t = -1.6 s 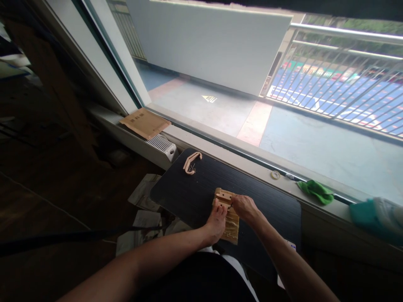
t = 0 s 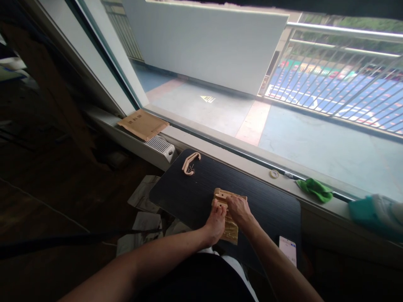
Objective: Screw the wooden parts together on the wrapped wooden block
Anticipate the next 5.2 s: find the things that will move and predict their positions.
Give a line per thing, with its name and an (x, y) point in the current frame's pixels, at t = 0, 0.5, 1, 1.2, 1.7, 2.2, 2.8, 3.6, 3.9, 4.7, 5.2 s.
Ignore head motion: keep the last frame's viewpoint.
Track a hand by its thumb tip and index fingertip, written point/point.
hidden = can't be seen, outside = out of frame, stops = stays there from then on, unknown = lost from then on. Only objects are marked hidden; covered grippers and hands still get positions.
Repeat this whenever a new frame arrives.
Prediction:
left hand: (228, 225)/(232, 217) (226, 225)/(232, 218) (225, 225)/(231, 216) (227, 225)/(233, 216) (216, 211)/(219, 201) (214, 210)/(217, 209) (217, 211)/(218, 206) stops
right hand: (231, 203)/(229, 205) (232, 203)/(230, 206) (233, 204)/(232, 208) (235, 204)/(233, 206) (234, 205)/(231, 208) (233, 208)/(232, 213) (234, 209)/(235, 213) (232, 209)/(234, 214) (233, 209)/(233, 211) (234, 209)/(233, 213) (238, 210)/(232, 209)

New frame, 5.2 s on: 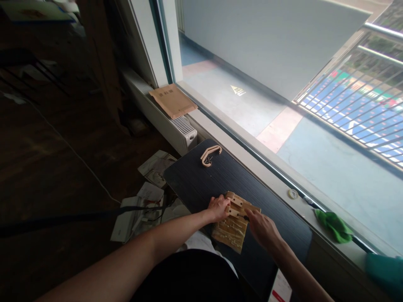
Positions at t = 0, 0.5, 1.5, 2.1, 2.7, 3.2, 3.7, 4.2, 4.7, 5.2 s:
left hand: (228, 214)/(228, 208) (228, 213)/(228, 208) (228, 214)/(228, 207) (228, 213)/(228, 208) (228, 213)/(228, 207) (232, 217)/(238, 212) (230, 228)/(237, 224) (229, 228)/(238, 222) (232, 227)/(239, 219) (238, 222)/(244, 217)

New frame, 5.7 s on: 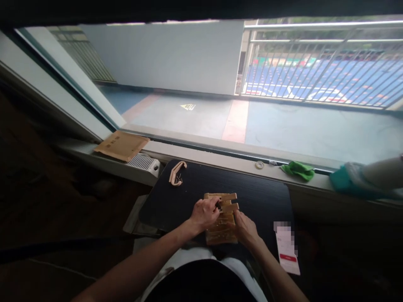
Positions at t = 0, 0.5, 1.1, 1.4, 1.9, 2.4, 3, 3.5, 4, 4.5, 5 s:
left hand: (216, 209)/(220, 203) (222, 206)/(219, 206) (219, 204)/(216, 205) (224, 205)/(219, 205) (225, 206)/(221, 208) (224, 208)/(221, 209) (223, 205)/(219, 207) (222, 208)/(219, 205) (226, 213)/(225, 211) (223, 206)/(219, 206) (230, 207)/(224, 207)
right hand: (232, 223)/(234, 216) (229, 230)/(233, 226) stops

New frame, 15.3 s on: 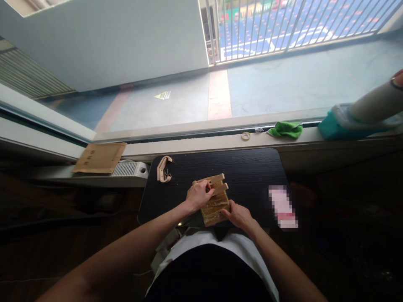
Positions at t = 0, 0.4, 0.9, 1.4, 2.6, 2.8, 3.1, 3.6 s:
right hand: (224, 210)/(229, 208) (224, 210)/(229, 208) (224, 210)/(229, 208) (262, 198)/(264, 195) (271, 225)/(271, 218) (257, 212)/(256, 205) (269, 230)/(267, 224) (279, 231)/(277, 226)

